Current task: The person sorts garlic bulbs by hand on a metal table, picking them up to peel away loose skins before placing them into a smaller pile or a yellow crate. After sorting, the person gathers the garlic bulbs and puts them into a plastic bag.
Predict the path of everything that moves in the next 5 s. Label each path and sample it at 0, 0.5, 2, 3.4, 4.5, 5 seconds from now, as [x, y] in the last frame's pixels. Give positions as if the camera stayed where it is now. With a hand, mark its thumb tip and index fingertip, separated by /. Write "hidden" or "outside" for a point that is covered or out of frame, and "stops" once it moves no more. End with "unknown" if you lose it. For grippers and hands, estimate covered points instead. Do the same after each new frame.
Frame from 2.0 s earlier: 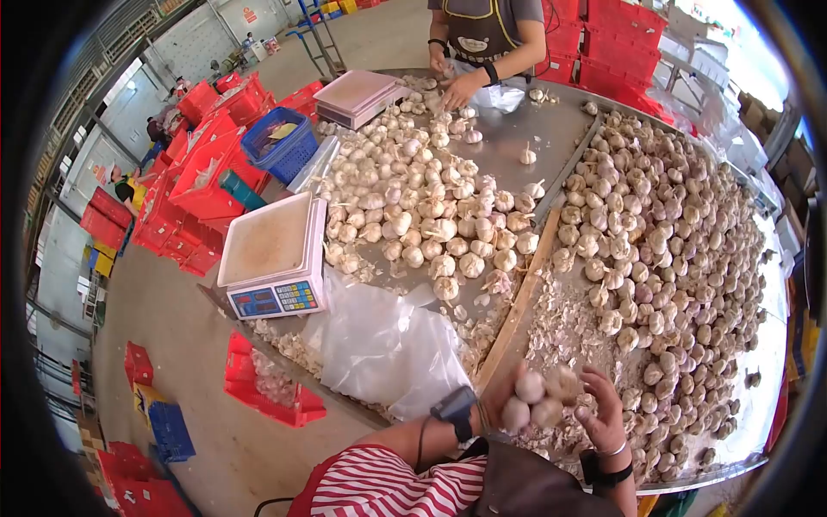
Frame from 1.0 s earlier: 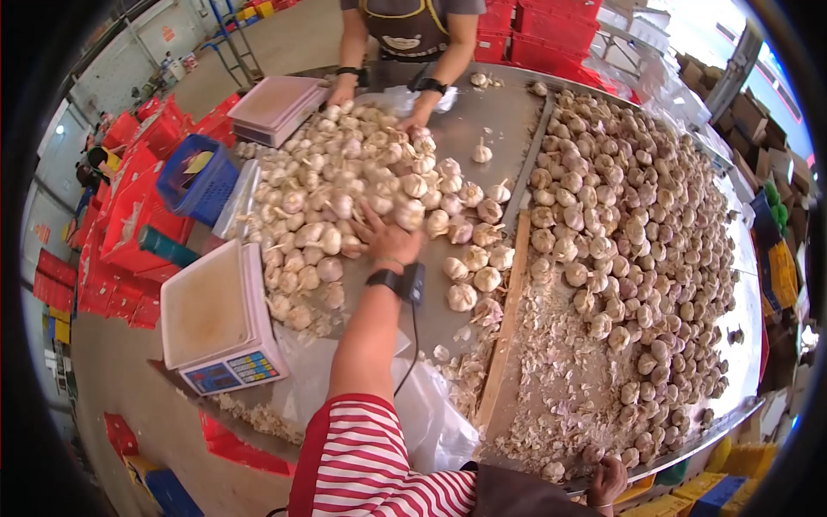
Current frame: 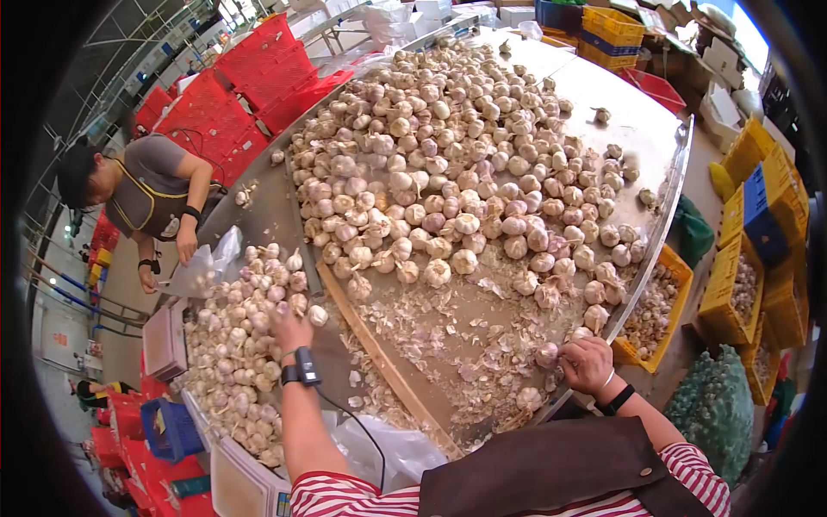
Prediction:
handful of garlic bulbs: hidden hidden hidden [614, 278] [598, 292] [574, 325]
left hand: [305, 321]/[289, 304] [381, 202]/[373, 191] [602, 334]/[602, 319] [599, 261]/[604, 262] [567, 270]/[596, 264] [539, 308]/[569, 286]
right hand: [565, 358]/[567, 356] [566, 357]/[564, 351] [667, 326]/[651, 322] [612, 192]/[605, 182] [568, 180]/[557, 176] [594, 296]/[575, 275]

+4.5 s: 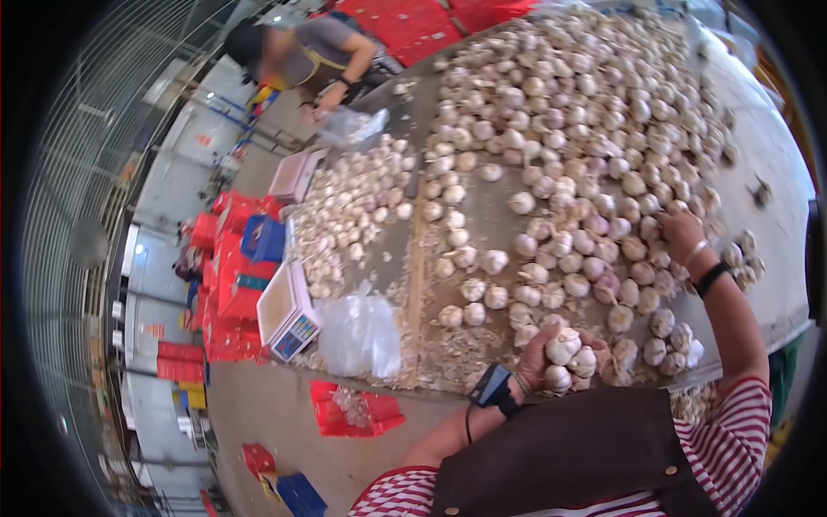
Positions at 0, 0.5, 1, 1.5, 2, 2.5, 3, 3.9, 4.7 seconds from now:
handful of garlic bulbs: [567, 359] [517, 361] [354, 258] hidden hidden hidden hidden hidden hidden
purple-tinged garlic bulb: hidden hidden hidden hidden [554, 281] [490, 276] [491, 346] hidden hidden
purple-tinged garlic bulb: hidden hidden hidden hidden hidden [513, 244] [513, 244] [520, 245] [482, 327]
left hand: [556, 316]/[596, 336] [500, 323]/[546, 330] [328, 252]/[347, 238] [543, 271]/[545, 261] [556, 288]/[561, 274] [473, 250]/[502, 265] [477, 293]/[523, 303] [523, 256]/[524, 234] [479, 286]/[528, 300]
right hand: [668, 236]/[660, 223] [546, 358]/[540, 326] [551, 365]/[559, 344] [628, 303]/[631, 289] [628, 297]/[627, 278] [585, 264]/[588, 258] [482, 325]/[491, 293] [601, 230]/[605, 234] [513, 289]/[510, 263]

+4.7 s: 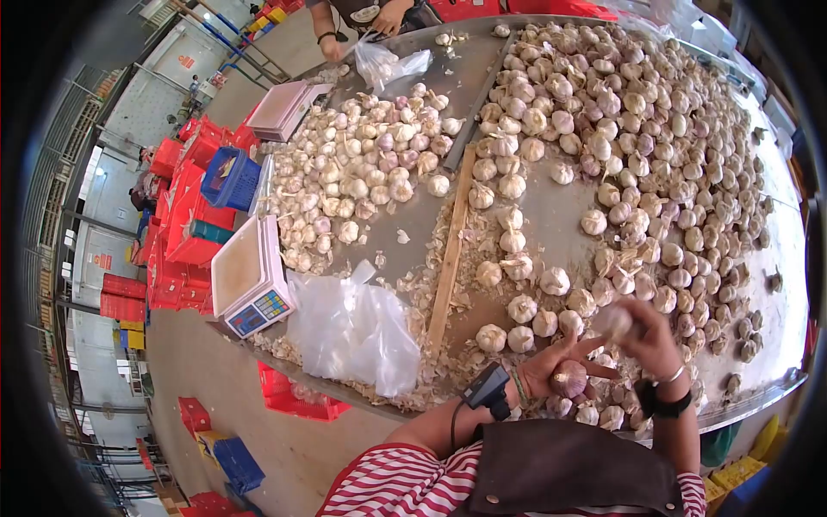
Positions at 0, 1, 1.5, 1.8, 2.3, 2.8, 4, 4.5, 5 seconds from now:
white garlic bulb: hidden [644, 289] [686, 311] hidden hidden hidden hidden hidden hidden
white garlic bulb with stem: [554, 280] [554, 280] [558, 282] [570, 287] [589, 283] [550, 374] hidden hidden hidden
pinkish garlic bulb: hidden hidden hidden hidden hidden hidden [539, 305] [570, 382] [549, 374]
left hand: [571, 326]/[609, 346] [559, 289]/[563, 276] [560, 276]/[554, 250] [558, 282]/[554, 266] [588, 293]/[578, 278] [542, 339]/[583, 354] [535, 284]/[548, 282] [578, 330]/[611, 349] [569, 342]/[582, 357]
right hand: [614, 340]/[614, 309] [648, 296]/[645, 278] [707, 304]/[689, 286] [623, 292]/[629, 278] [644, 293]/[638, 282] [567, 394]/[564, 363] [659, 308]/[665, 295] [665, 303]/[663, 292] [627, 368]/[625, 361]

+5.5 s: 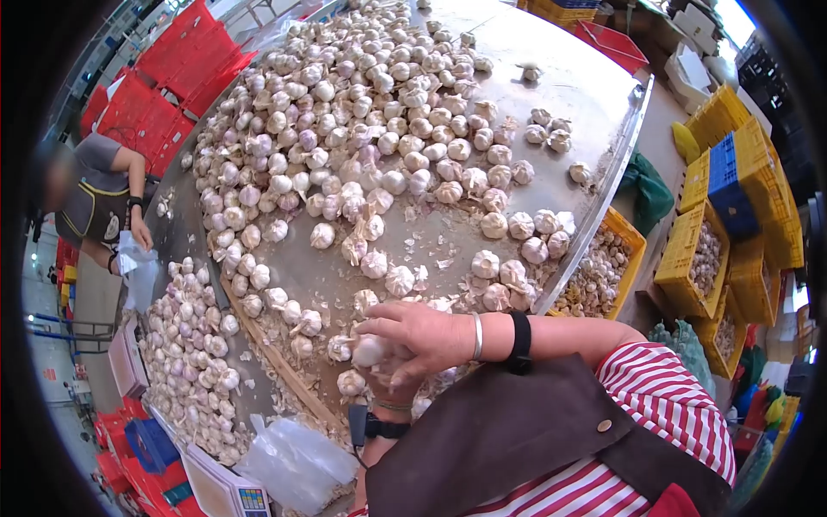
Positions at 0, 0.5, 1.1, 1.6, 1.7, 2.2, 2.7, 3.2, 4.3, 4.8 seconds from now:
handful of garlic bulbs: hidden hidden hidden [510, 281] [512, 280] [491, 335] [380, 415] hidden hidden hidden
white garlic bulb: hidden hidden hidden hidden hidden [494, 269] [371, 395] hidden hidden hidden
left hand: [347, 352]/[381, 317] [235, 353]/[226, 338] [498, 286]/[500, 266] [502, 316]/[501, 292] [505, 315]/[506, 292] [476, 315]/[502, 303] [330, 405]/[367, 393] [192, 377]/[195, 368] [430, 371]/[430, 352] [446, 377]/[448, 358]
right hand: [398, 381]/[360, 328] [533, 258]/[532, 251] [565, 174]/[527, 180] [514, 239]/[513, 226] [514, 243]/[508, 225] [504, 298]/[480, 257] [398, 375]/[380, 339] [498, 289]/[496, 267] [501, 287]/[501, 283] [505, 314]/[502, 283]

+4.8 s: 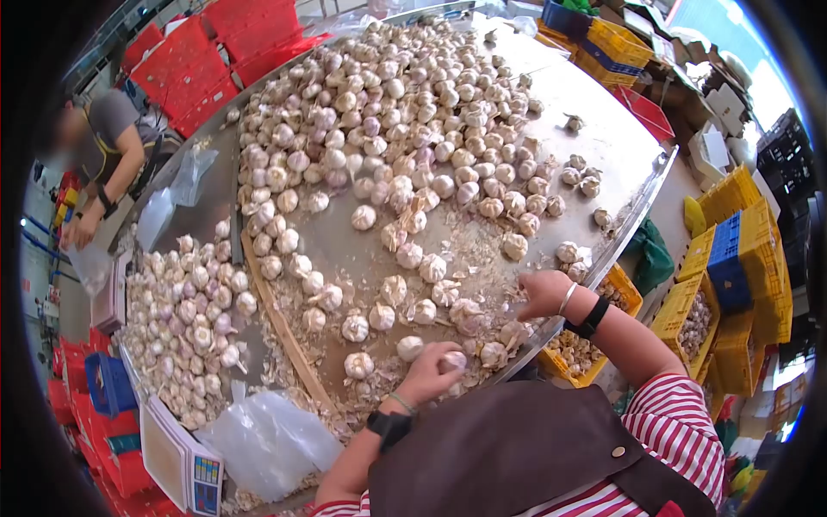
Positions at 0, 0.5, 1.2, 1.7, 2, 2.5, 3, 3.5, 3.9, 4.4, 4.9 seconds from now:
handful of garlic bulbs: [451, 363] [407, 377] hidden hidden hidden hidden hidden hidden hidden hidden hidden
ragged garlic bulb: [574, 123] [574, 123] [574, 123] [574, 123] [574, 123] [574, 123] [574, 123] [574, 123] [574, 123] [536, 131] hidden
left hand: [462, 372]/[466, 355] [359, 356]/[408, 347] [418, 345]/[383, 307] [437, 302]/[397, 283] [439, 283]/[398, 276] [423, 224]/[382, 213] [466, 93]/[444, 78] [486, 156]/[468, 130] [424, 268]/[397, 250] [443, 340]/[392, 340] [427, 339]/[374, 331]
right hand: [526, 322]/[526, 296] [431, 365]/[418, 321] [532, 276]/[537, 245] [589, 193]/[603, 174] [537, 179]/[544, 157] [529, 112]/[523, 98] [502, 87]/[504, 73] [493, 156]/[475, 130] [524, 186]/[498, 153] [529, 154]/[527, 133] [432, 288]/[415, 236]

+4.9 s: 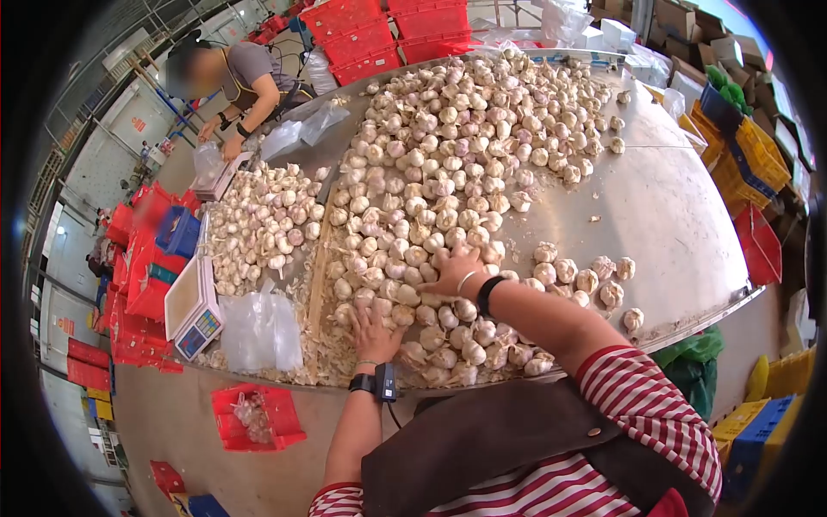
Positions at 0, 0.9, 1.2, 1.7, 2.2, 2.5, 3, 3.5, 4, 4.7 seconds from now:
handful of garlic bulbs: hidden hidden hidden hidden hidden hidden hidden [422, 297] [347, 307] [350, 324]
left hand: [406, 329]/[373, 298] [374, 279]/[355, 251] [376, 258]/[360, 236] [369, 261]/[355, 240] [363, 261]/[353, 240] [363, 258]/[354, 240] [369, 283]/[370, 264] [420, 308]/[424, 291] [359, 295]/[362, 300] [354, 308]/[375, 316]
right hand: [422, 288]/[439, 244] [510, 321]/[560, 296] [416, 311]/[462, 278] [462, 189]/[464, 172] [460, 229]/[461, 207] [449, 269]/[450, 248] [533, 433]/[536, 418] [508, 382]/[515, 368] [442, 320]/[440, 310] [428, 320]/[430, 313]

